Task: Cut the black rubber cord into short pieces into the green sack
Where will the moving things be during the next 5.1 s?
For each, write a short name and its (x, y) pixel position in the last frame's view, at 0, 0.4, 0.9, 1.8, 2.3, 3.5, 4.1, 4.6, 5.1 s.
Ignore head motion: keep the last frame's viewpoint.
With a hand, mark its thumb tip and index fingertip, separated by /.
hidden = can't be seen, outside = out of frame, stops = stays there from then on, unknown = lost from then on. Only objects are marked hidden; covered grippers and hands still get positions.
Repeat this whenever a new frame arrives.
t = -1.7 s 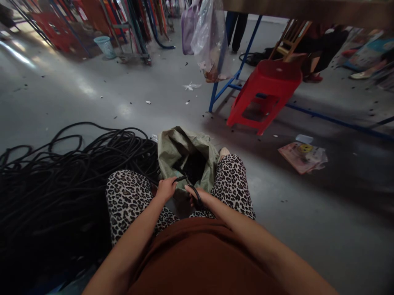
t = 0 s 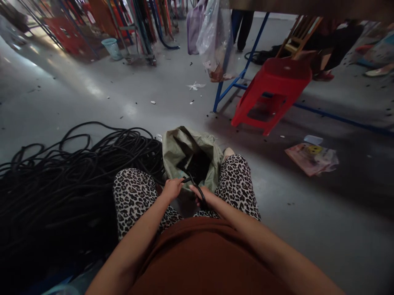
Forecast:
right hand: (190, 186)/(192, 196) (190, 187)/(193, 197) (190, 188)/(194, 198) (191, 191)/(195, 200) (193, 195)/(195, 198) (187, 188)/(191, 197) unknown

